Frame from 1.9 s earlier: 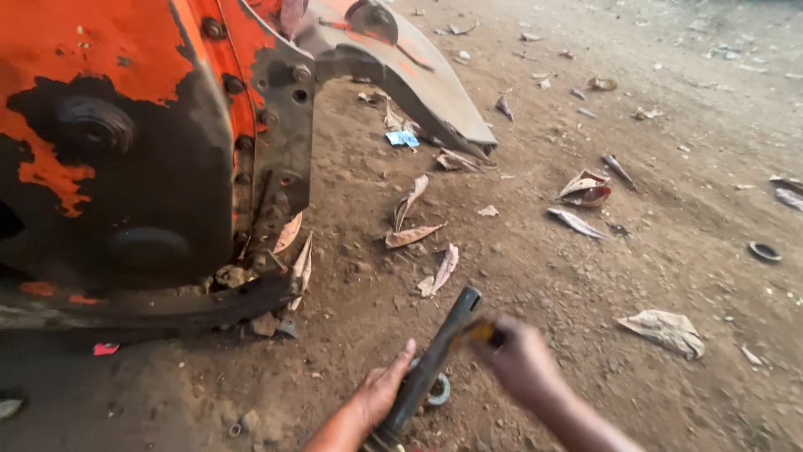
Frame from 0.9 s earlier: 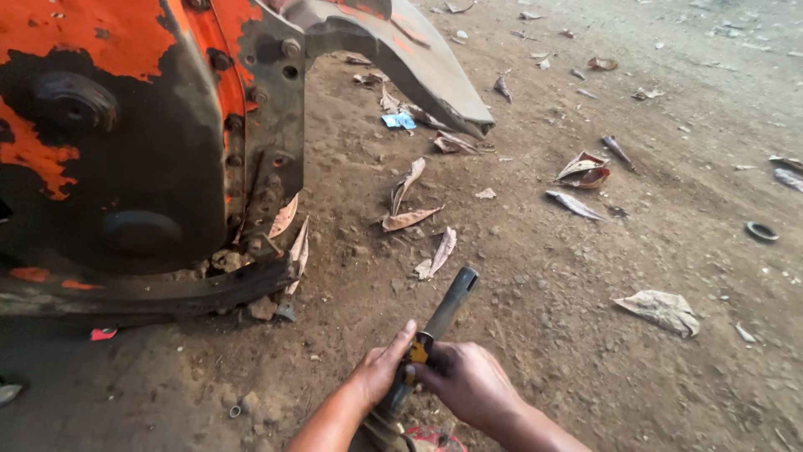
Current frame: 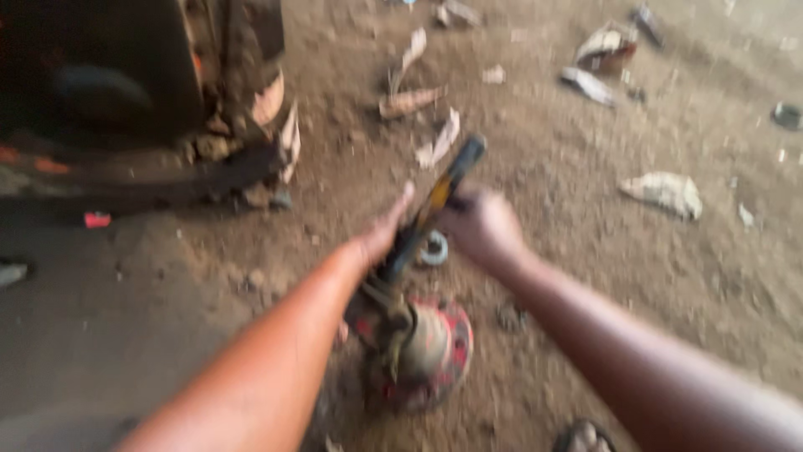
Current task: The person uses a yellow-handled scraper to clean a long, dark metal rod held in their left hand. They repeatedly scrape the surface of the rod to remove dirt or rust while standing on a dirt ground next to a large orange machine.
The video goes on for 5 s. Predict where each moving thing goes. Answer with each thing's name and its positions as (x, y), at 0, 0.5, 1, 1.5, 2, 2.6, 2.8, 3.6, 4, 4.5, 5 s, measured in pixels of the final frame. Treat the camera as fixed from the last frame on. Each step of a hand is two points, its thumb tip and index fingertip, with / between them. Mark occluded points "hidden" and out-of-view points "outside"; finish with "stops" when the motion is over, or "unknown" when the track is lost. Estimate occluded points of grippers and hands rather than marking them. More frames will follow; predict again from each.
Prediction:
dark metal rod with red flanged hub: (394, 267) (402, 254) (400, 258) (393, 258) (396, 260) (398, 264) (395, 263) (426, 223) (447, 234) (454, 248) (462, 263)
yellow and black scraper blade: (439, 196) (447, 176) (416, 208) (451, 168) (456, 174) (433, 195) (445, 191) (526, 129) (518, 137) (534, 150) (562, 172)
left hand: (405, 191)/(399, 209) (415, 174)/(423, 202) (408, 178)/(419, 213) (409, 178)/(421, 221) (408, 184)/(420, 225) (402, 182)/(428, 230) (395, 185)/(425, 233) (443, 227)/(428, 235) (480, 248)/(448, 240) (486, 263)/(452, 255) (485, 279)/(452, 254)
right hand: (434, 213)/(435, 202) (441, 193)/(445, 188) (418, 226)/(424, 217) (439, 188)/(451, 185) (448, 190)/(453, 188) (430, 213)/(433, 208) (436, 211)/(441, 211) (513, 130)/(517, 138) (510, 135)/(505, 149) (525, 143)/(519, 161) (555, 167)/(541, 183)

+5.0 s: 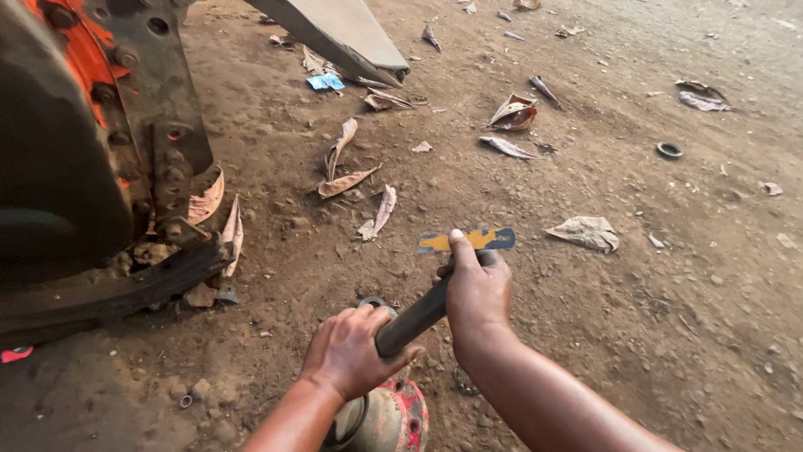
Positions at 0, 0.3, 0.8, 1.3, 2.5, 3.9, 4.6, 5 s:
dark metal rod with red flanged hub: (393, 339) (386, 328) (390, 327) (455, 365) (442, 414) (394, 350) (397, 356) (400, 341)
yellow and black scraper blade: (467, 240) (456, 221) (458, 206) (489, 218) (362, 243) (405, 289) (403, 279) (613, 439)
left hand: (417, 351)/(385, 329) (418, 348)/(392, 325) (414, 348)/(387, 362) (477, 394)/(451, 402) (477, 417)/(480, 429) (427, 361)/(397, 368) (420, 369)/(394, 371) (425, 359)/(395, 356)
right hand: (459, 236)/(451, 251) (446, 214)/(444, 231) (452, 200)/(453, 218) (482, 212)/(483, 223) (346, 248)/(347, 260) (411, 304)/(426, 300) (408, 304)/(416, 303) (614, 440)/(622, 451)

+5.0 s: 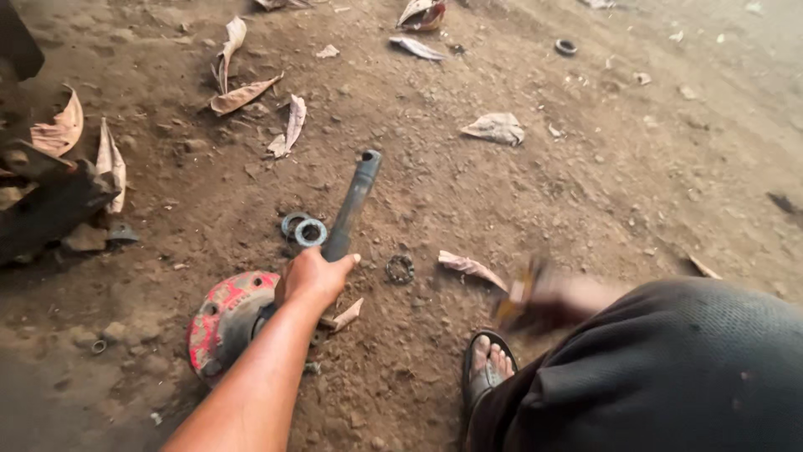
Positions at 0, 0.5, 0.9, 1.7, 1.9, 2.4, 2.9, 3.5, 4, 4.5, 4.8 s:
dark metal rod with red flanged hub: (333, 251) (329, 262) (338, 261) (338, 278) (344, 275) (347, 271) (350, 274) (350, 281) (348, 274) (352, 276) (359, 270)
yellow and black scraper blade: (522, 291) (540, 283) (353, 166) (348, 220) (383, 184) (355, 219) (387, 193) (400, 196) (354, 236) (390, 194) (390, 197)
left hand: (359, 263)/(329, 267) (355, 266)/(324, 269) (367, 269)/(339, 271) (363, 280)/(337, 278) (356, 281)/(329, 277) (363, 278)/(340, 278) (362, 282)/(333, 280) (365, 288)/(338, 288) (371, 276)/(346, 278) stops
right hand: (522, 290)/(529, 301) (561, 246)/(557, 251) (362, 180)/(367, 189) (353, 240)/(365, 241) (375, 204)/(382, 206) (358, 244)/(367, 242) (379, 211)/(382, 208) (395, 215)/(400, 217) (364, 256)/(374, 251) (385, 210)/(397, 215) (386, 218)/(389, 220)

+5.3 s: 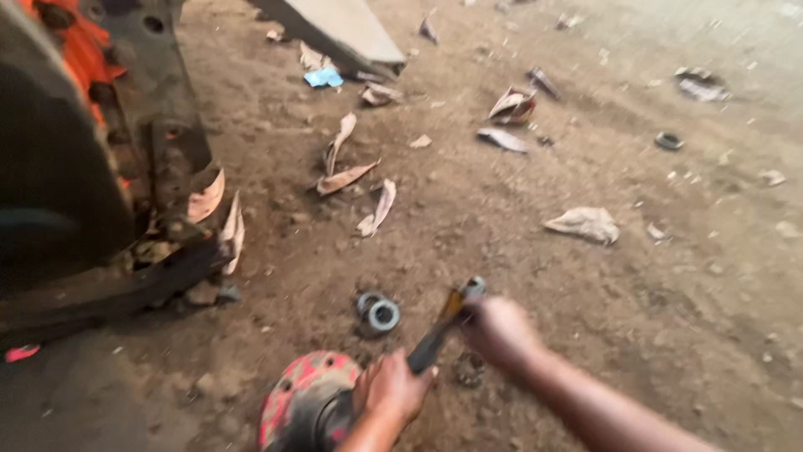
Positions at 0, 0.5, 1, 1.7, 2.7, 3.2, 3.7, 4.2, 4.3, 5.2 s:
dark metal rod with red flanged hub: (418, 360) (416, 361) (415, 366) (421, 369) (391, 384) (392, 391) (387, 383) (393, 392) stops
yellow and black scraper blade: (452, 304) (479, 292) (435, 307) (415, 309) (426, 327) (429, 358) (458, 342) (448, 315) (419, 332) (401, 327)
left hand: (432, 373)/(401, 363) (427, 370)/(398, 365) (433, 374)/(403, 371) (435, 378)/(407, 374) (399, 307)/(394, 337) (395, 304)/(395, 343) (393, 306)/(388, 339) (390, 306)/(389, 331) (389, 301)/(393, 324) (391, 301)/(396, 330)
right hand: (454, 320)/(462, 316) (470, 306)/(474, 307) (446, 330)/(449, 334) (430, 327)/(444, 326) (430, 350)/(433, 344) (423, 381)/(425, 374) (447, 358)/(446, 363) (437, 333)/(452, 342) (416, 356)/(433, 354) (397, 356)/(419, 350)

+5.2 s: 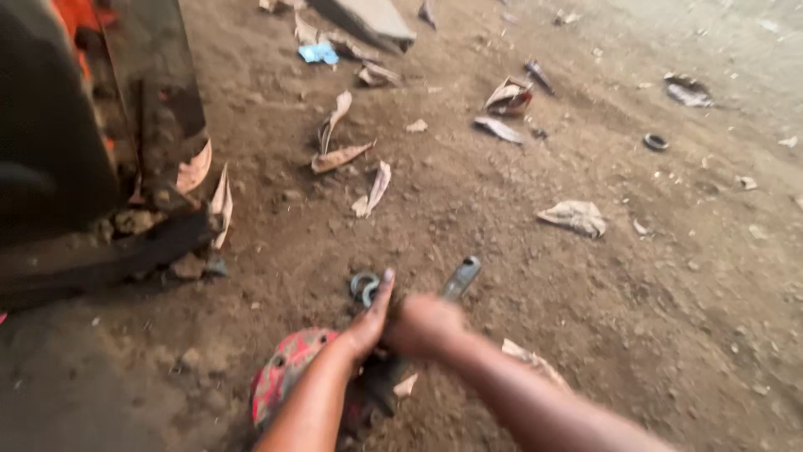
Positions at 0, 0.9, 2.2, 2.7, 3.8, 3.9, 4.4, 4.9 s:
dark metal rod with red flanged hub: (386, 364) (388, 359) (389, 355) (390, 361) (402, 347) (404, 345) (415, 341) (411, 349)
yellow and black scraper blade: (397, 305) (425, 311) (446, 276) (411, 311) (459, 264) (482, 245) (506, 260) (479, 269)
left hand: (388, 279)/(389, 310) (399, 273)/(383, 301) (395, 271)/(402, 326) (397, 274)/(402, 331) (419, 311)/(396, 340) (422, 314)/(394, 340) (431, 316)/(397, 337) (425, 324)/(395, 347)
right hand: (393, 333)/(413, 328) (413, 338)/(419, 334) (437, 294)/(447, 298) (425, 320)/(430, 321) (463, 278)/(462, 278) (470, 265)/(475, 268) (493, 262)/(505, 268) (478, 271)/(473, 262)

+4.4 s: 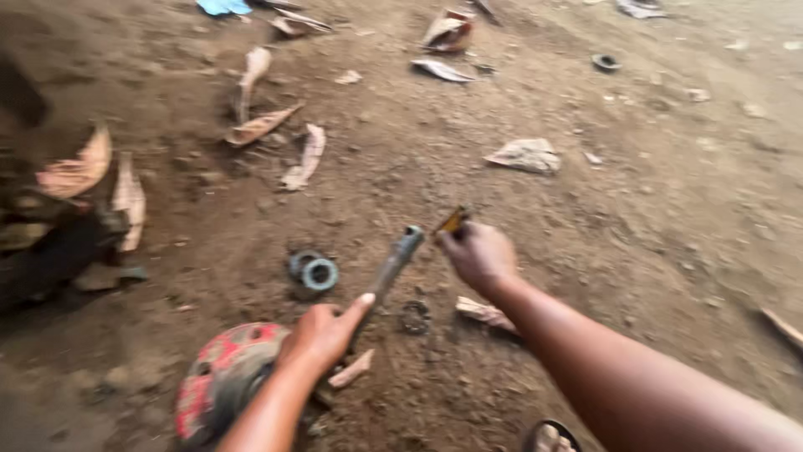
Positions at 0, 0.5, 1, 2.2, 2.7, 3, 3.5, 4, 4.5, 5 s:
dark metal rod with red flanged hub: (359, 321) (356, 330) (352, 332) (350, 347) (350, 340) (354, 344) (357, 339) (357, 342) (356, 328) (325, 309)
yellow and black scraper blade: (450, 222) (418, 237) (399, 238) (408, 256) (420, 292) (443, 261) (421, 258) (415, 256) (456, 246) (392, 199)
left hand: (370, 294)/(343, 319) (366, 303)/(342, 329) (365, 305)/(343, 332) (351, 285)/(341, 325) (347, 287)/(339, 330) (351, 295)/(343, 332) (354, 295)/(342, 331) (363, 301)/(343, 334) (367, 297)/(354, 333) (335, 275)/(313, 301)
right hand: (435, 227)/(451, 231) (416, 240)/(411, 230) (402, 247)/(395, 240) (402, 274)/(408, 277) (405, 318)/(408, 314) (422, 281)/(439, 286) (435, 280)/(428, 245) (431, 281)/(417, 258) (457, 255)/(457, 256) (393, 198)/(391, 197)

